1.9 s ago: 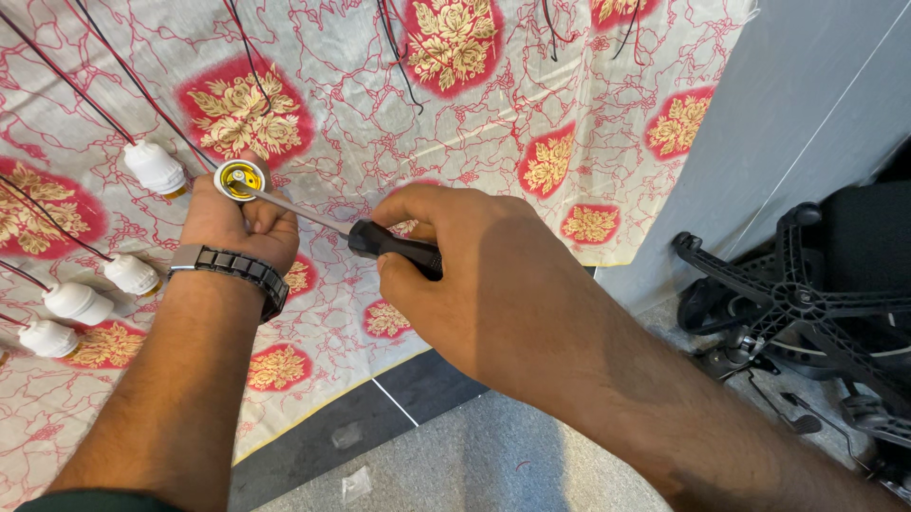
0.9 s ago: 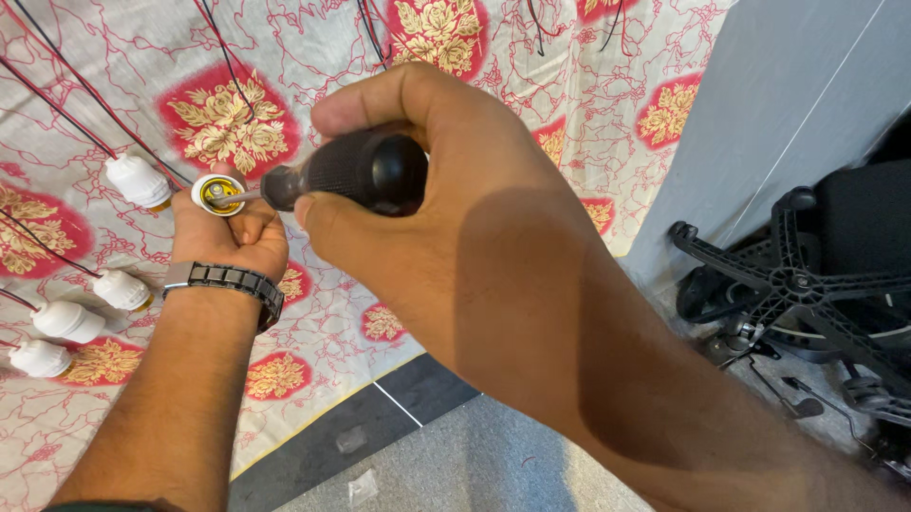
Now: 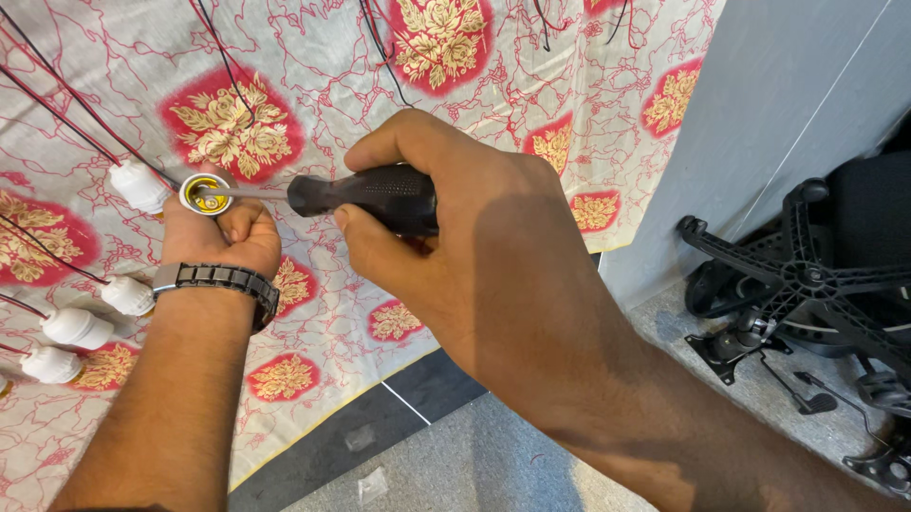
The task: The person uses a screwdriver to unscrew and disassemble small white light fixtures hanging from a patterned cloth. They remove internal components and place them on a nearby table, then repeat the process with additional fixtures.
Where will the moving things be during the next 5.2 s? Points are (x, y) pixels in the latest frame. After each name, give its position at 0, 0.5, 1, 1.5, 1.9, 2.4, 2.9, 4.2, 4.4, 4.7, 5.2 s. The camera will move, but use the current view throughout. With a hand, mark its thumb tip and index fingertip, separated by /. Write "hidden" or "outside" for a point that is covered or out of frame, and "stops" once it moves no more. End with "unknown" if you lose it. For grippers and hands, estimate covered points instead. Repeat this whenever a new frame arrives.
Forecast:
black-handled screwdriver: (313, 195) (306, 204) (296, 193) (280, 173) (284, 173) (281, 184) (279, 185) (291, 172) (288, 165) (268, 165) (270, 159)
left hand: (185, 181)/(200, 181) (179, 182)/(201, 183) (172, 183)/(199, 181) (174, 179)/(200, 179) (190, 179)/(225, 171) (198, 179)/(234, 169) (198, 180)/(234, 171) (208, 177)/(231, 170) (214, 184)/(241, 178) (204, 183)/(235, 177) (191, 171)/(226, 168)
right hand: (339, 217)/(360, 172) (328, 235)/(351, 188) (308, 236)/(343, 152) (274, 217)/(277, 119) (259, 231)/(303, 159) (240, 225)/(294, 160) (224, 230)/(286, 161) (250, 207)/(300, 138) (243, 205)/(290, 131) (255, 225)/(280, 133) (254, 193)/(266, 110)

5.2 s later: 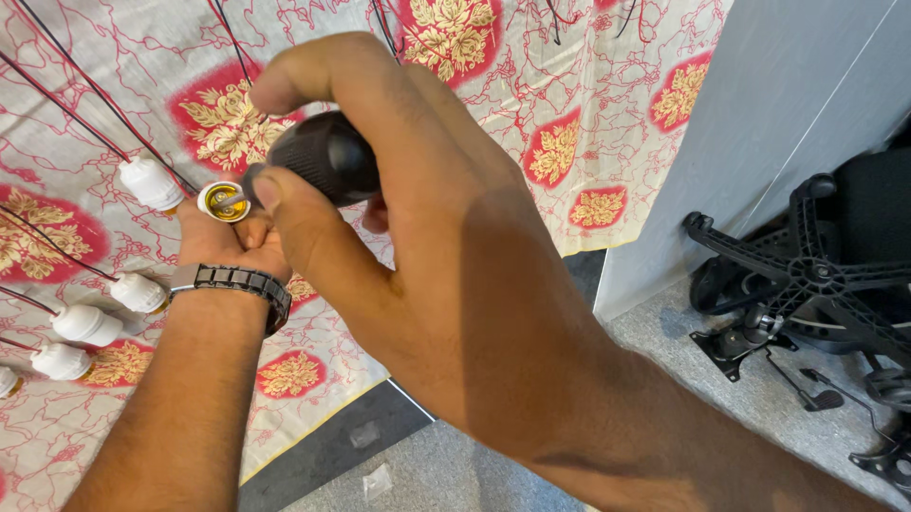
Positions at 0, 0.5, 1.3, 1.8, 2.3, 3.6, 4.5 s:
black-handled screwdriver: (288, 162) (298, 156) (298, 129) (300, 134) (298, 145) stops
right hand: (272, 196)/(283, 114) (294, 170)/(321, 83) (323, 109)/outside (318, 145)/(334, 27) (337, 143)/(352, 36) (363, 121)/(373, 14) (327, 102)/(350, 10)

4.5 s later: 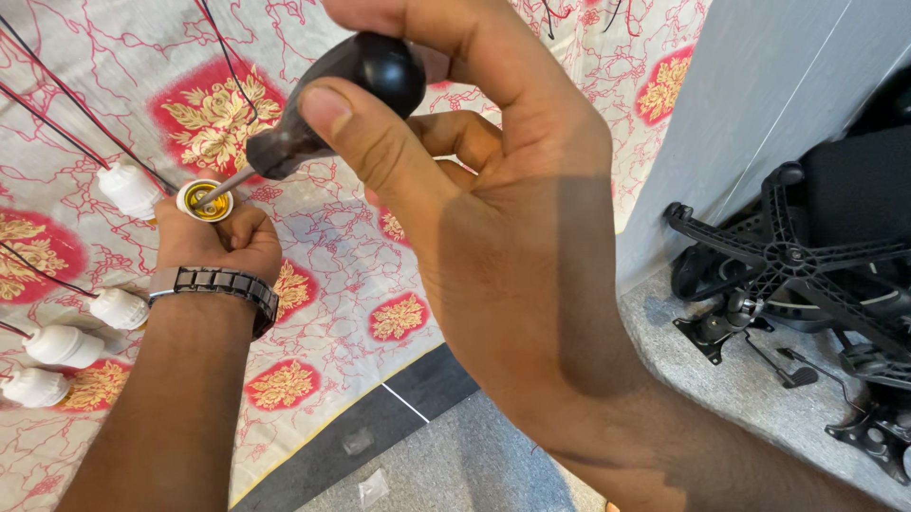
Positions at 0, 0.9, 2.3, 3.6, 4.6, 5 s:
black-handled screwdriver: (282, 145) (295, 146) (289, 130) (273, 129) (258, 133) (261, 132)
right hand: (317, 102)/outside (376, 139)/(397, 52) (385, 102)/outside (352, 94)/outside (339, 79)/outside (341, 82)/outside

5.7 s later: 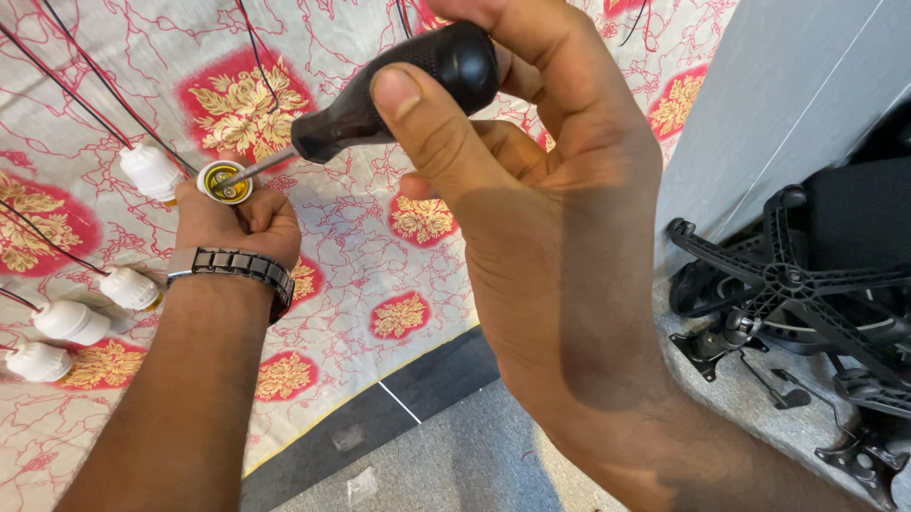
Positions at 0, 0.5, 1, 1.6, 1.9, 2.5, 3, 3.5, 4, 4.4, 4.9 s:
black-handled screwdriver: (323, 132) (318, 135) (314, 131) (323, 126) (319, 127) (320, 129) (343, 154) (345, 140) (423, 121) (450, 278) (405, 309)
white bulb holder: (225, 182) (226, 182) (220, 180) (219, 182) (222, 181) (223, 179) (223, 180) (219, 188) (228, 197) (260, 224) (277, 259)
gold metal socket collar: (226, 183) (227, 183) (222, 182) (220, 184) (223, 183) (225, 181) (223, 182) (221, 190) (227, 201) (261, 240) (261, 276)
left hand: (201, 162)/(224, 164) (206, 161)/(223, 167) (199, 161)/(214, 170) (197, 161)/(215, 164) (197, 162)/(221, 160) (190, 167)/(222, 162) (198, 162)/(215, 158) (201, 165)/(213, 158) (209, 173)/(216, 168) (228, 196)/(252, 191) (238, 251)/(268, 232)
right hand: (412, 119)/(444, 29) (395, 97)/(426, 26) (395, 92)/(418, 13) (405, 90)/(425, 17) (402, 71)/(427, 0) (385, 81)/(422, 13) (404, 103)/(431, 48) (429, 94)/(450, 50) (546, 33)/(552, 18) (396, 171)/(397, 139) (279, 246)/(284, 230)

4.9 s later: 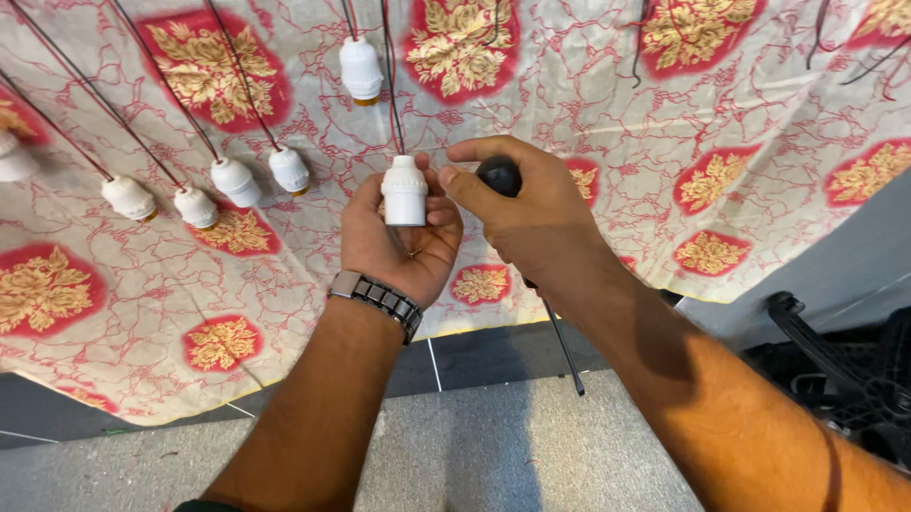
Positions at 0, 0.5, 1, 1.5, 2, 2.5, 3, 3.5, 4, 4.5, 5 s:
black-handled screwdriver: (532, 282) (405, 168) (446, 280) (453, 303) (535, 430) outside outside hidden hidden hidden hidden
white bulb holder: (404, 192) (374, 177) (434, 166) (433, 201) (488, 127) (488, 127) hidden hidden hidden hidden hidden
gold metal socket collar: (397, 201) (383, 230) (378, 227) (386, 253) (435, 304) (708, 508) outside outside hidden hidden hidden
small brass pins: hidden hidden (375, 257) (384, 281) (424, 332) outside hidden hidden hidden hidden hidden
left hand: (388, 171)/(421, 163) (358, 178)/(384, 171) (356, 193)/(381, 172) (366, 215)/(394, 198) (432, 262)/(446, 264) (714, 437)/(736, 471) outside outside unknown
right hand: (446, 178)/(447, 165) (326, 171)/(346, 157) (421, 135)/(411, 176) (402, 197)/(414, 184) (529, 338)/(534, 317) outside outside unknown

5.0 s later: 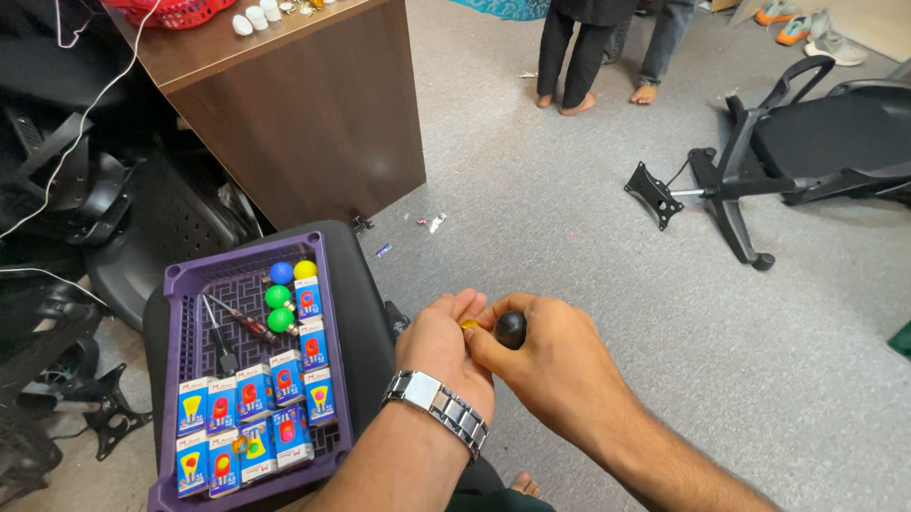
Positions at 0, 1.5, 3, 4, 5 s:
black-handled screwdriver: (510, 330) (500, 314) (548, 195) (554, 110) (570, 85)
gold metal socket collar: (468, 327) hidden (465, 186) (514, 69) (532, 57)
left hand: (447, 295)/(463, 288) (397, 294)/(402, 277) (421, 183)/(433, 171) (476, 105)/(486, 104) (447, 102)/(450, 111)
right hand: (467, 333)/(490, 338) (427, 300)/(432, 307) (478, 165)/(481, 187) (525, 57)/(519, 77) (540, 47)/(537, 63)

